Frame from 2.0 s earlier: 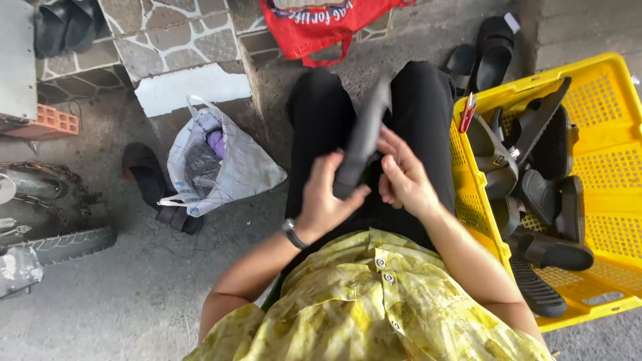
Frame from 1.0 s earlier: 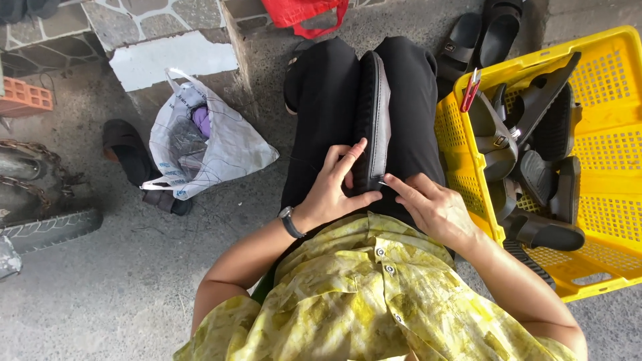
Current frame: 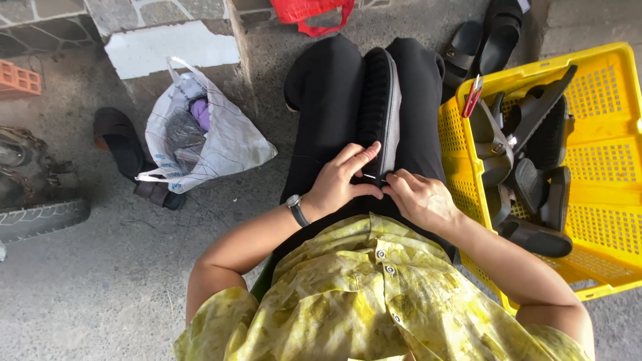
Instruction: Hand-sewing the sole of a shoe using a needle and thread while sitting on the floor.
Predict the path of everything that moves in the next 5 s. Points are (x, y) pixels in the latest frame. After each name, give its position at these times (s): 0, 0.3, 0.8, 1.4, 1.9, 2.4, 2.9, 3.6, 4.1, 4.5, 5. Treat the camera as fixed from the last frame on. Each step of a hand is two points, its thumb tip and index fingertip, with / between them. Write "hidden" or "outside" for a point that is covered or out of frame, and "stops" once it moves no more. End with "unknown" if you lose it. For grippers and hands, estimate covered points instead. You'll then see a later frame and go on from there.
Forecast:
wooden-handled sewing awl: (377, 178) (395, 187) (393, 184) (384, 182) (377, 181) (486, 153) (591, 125) (389, 185) (383, 184) (381, 183) (386, 187)
left hand: (386, 198)/(381, 142) (368, 204)/(350, 123) (371, 196)/(371, 179) (367, 214)/(376, 213) (356, 195)/(355, 169) (359, 181)/(359, 178) (378, 203)/(376, 145) (380, 203)/(371, 141) (377, 201)/(369, 141) (378, 197)/(373, 142) (371, 206)/(367, 204)
right hand: (386, 189)/(386, 178) (397, 198)/(399, 172) (404, 187)/(398, 181) (383, 183)/(382, 177) (389, 191)/(387, 178) (637, 153)/outside (583, 131)/(591, 131) (405, 195)/(389, 178) (403, 195)/(383, 179) (400, 197)/(385, 181) (388, 194)/(392, 188)

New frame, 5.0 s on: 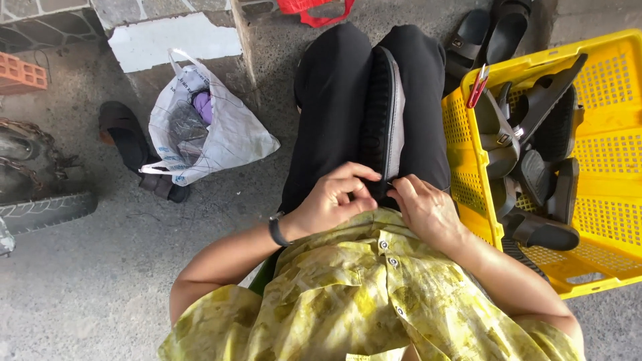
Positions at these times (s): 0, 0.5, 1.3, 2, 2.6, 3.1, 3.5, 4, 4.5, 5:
wooden-handled sewing awl: (389, 185) (378, 180) (402, 179) (407, 189) (411, 207) (408, 202) (406, 200) (414, 196) (387, 184) (383, 181)
thin black thread: hidden hidden hidden hidden hidden (422, 179) (449, 174) (458, 178) (342, 171) hidden
left hand: (374, 205)/(370, 203) (370, 187)/(368, 170) (387, 194)/(381, 192) (390, 201)/(381, 197) (396, 222)/(389, 215) (383, 201)/(393, 154) (369, 195)/(350, 194) (356, 183)/(359, 181) (331, 145)/(321, 145) (371, 194)/(368, 152)
right hand: (391, 192)/(396, 186) (406, 195)/(395, 179) (404, 191)/(401, 177) (399, 197)/(406, 179) (387, 219)/(385, 204) (520, 181)/(511, 183) (403, 198)/(393, 188) (397, 206)/(391, 199) (402, 191)/(389, 176) (405, 191)/(382, 177)

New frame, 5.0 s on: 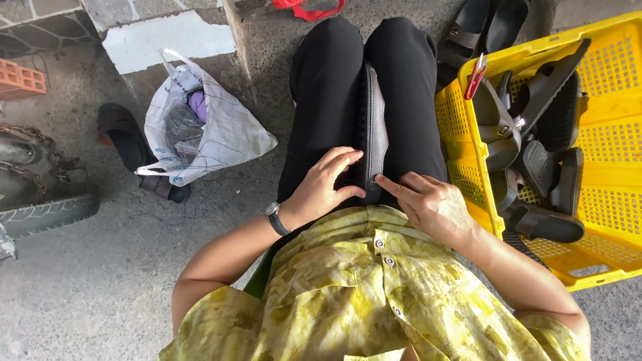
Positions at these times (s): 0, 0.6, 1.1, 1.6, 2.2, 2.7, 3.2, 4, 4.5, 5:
wooden-handled sewing awl: (378, 182) (378, 183) (370, 196) (376, 193) (394, 213) (407, 186) (410, 192) (416, 204) (385, 189) (381, 184)
thin black thread: hidden hidden (435, 187) (359, 190) (387, 212) (393, 198) hidden hidden hidden hidden
left hand: (366, 196)/(362, 153) (369, 196)/(364, 155) (371, 210)/(366, 175) (359, 195)/(359, 184) (380, 204)/(385, 203) (373, 211)/(371, 209) (372, 216)/(373, 208) (372, 202)/(361, 183) (352, 165)/(347, 134) (373, 198)/(367, 148)
right hand: (401, 191)/(377, 178) (404, 193)/(381, 182) (383, 208)/(376, 199) (384, 203)/(381, 187) (415, 213)/(397, 205) (427, 195)/(423, 192) (582, 158)/(586, 156) (394, 212)/(391, 200) (399, 202)/(387, 180) (399, 198)/(381, 180)

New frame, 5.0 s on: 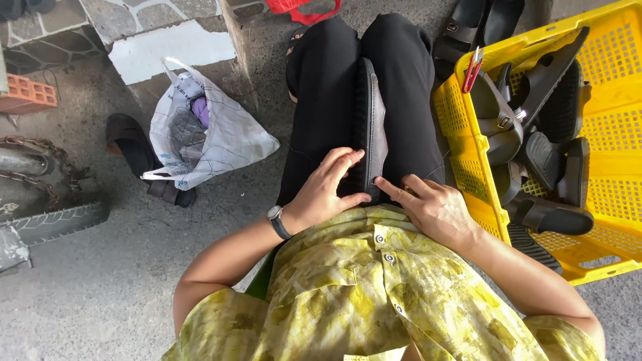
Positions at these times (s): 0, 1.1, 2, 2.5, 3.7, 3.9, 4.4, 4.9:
wooden-handled sewing awl: (378, 185) hidden hidden (413, 207) (407, 202) (401, 194) (379, 183) (377, 181)
left hand: (371, 198)/(363, 149) (367, 200)/(362, 180) (361, 202)/(348, 182) (336, 165)/(357, 182) (364, 197)/(349, 182) (363, 196)/(336, 178) (366, 190)/(359, 143) (366, 194)/(362, 149)
right hand: (397, 197)/(378, 180) (401, 204)/(386, 186) (493, 173)/(482, 163) (424, 218)/(424, 214) (391, 206)/(385, 196) (384, 198)/(380, 187) (401, 191)/(378, 179) (400, 192)/(377, 179)

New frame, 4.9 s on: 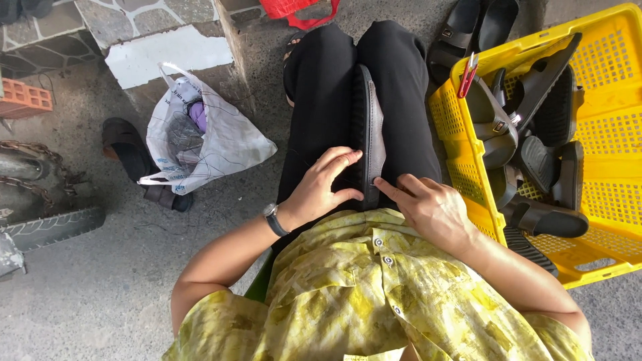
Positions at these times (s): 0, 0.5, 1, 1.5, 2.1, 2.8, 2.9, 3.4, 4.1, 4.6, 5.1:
wooden-handled sewing awl: (376, 183) (367, 184) (371, 183) (391, 192) (389, 190) (387, 188) (385, 194) (385, 187) (383, 195) (408, 179) (408, 194)
thin black thread: hidden hidden hidden (379, 192) (401, 193) (373, 190) (371, 195) (370, 189) (369, 196) (394, 183) (358, 172)
left hand: (365, 196)/(361, 151) (365, 200)/(342, 195) (361, 195)/(356, 174) (379, 192)/(375, 192) (376, 203)/(372, 200) (376, 201)/(371, 200) (375, 203)/(371, 201) (375, 199)/(368, 201) (375, 203)/(370, 202) (357, 189)/(344, 198) (360, 198)/(356, 180)
right hand: (399, 194)/(376, 181) (378, 197)/(375, 185) (388, 197)/(380, 182) (404, 200)/(396, 192) (421, 193)/(415, 187) (400, 193)/(396, 191) (400, 198)/(396, 198) (399, 190)/(395, 189) (398, 197)/(397, 196) (419, 193)/(413, 178) (389, 202)/(386, 192)

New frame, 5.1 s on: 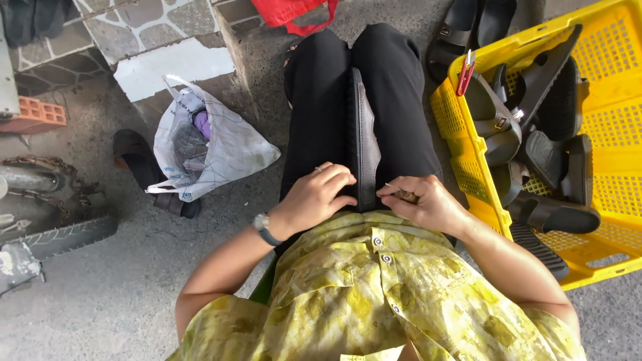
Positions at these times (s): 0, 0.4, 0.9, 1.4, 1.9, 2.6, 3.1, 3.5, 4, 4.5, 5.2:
wooden-handled sewing awl: (404, 195) (376, 186) (372, 181) (362, 183) (366, 182) (386, 189) (375, 184) (371, 183) (370, 187) (366, 188) (360, 180)
thin black thread: (354, 175) (327, 168) (337, 174) (347, 179) (356, 184) (373, 189) (345, 178) (324, 171) (299, 161) (357, 189) (354, 182)
left hand: (357, 200)/(353, 183) (315, 145)/(301, 155) (364, 200)/(356, 150) (367, 203)/(354, 162) (353, 190)/(349, 174) (364, 198)/(366, 188) (335, 174)/(336, 150) (363, 197)/(356, 161) (369, 201)/(354, 175) (357, 195)/(351, 177) (357, 189)/(346, 170)
right hand: (386, 203)/(383, 194) (391, 191)/(377, 179) (394, 192)/(373, 180) (377, 192)/(369, 181) (385, 194)/(374, 180) (396, 196)/(387, 189) (398, 190)/(375, 179) (395, 195)/(375, 181) (383, 197)/(376, 186) (378, 199)/(375, 186) (379, 189)/(364, 179)

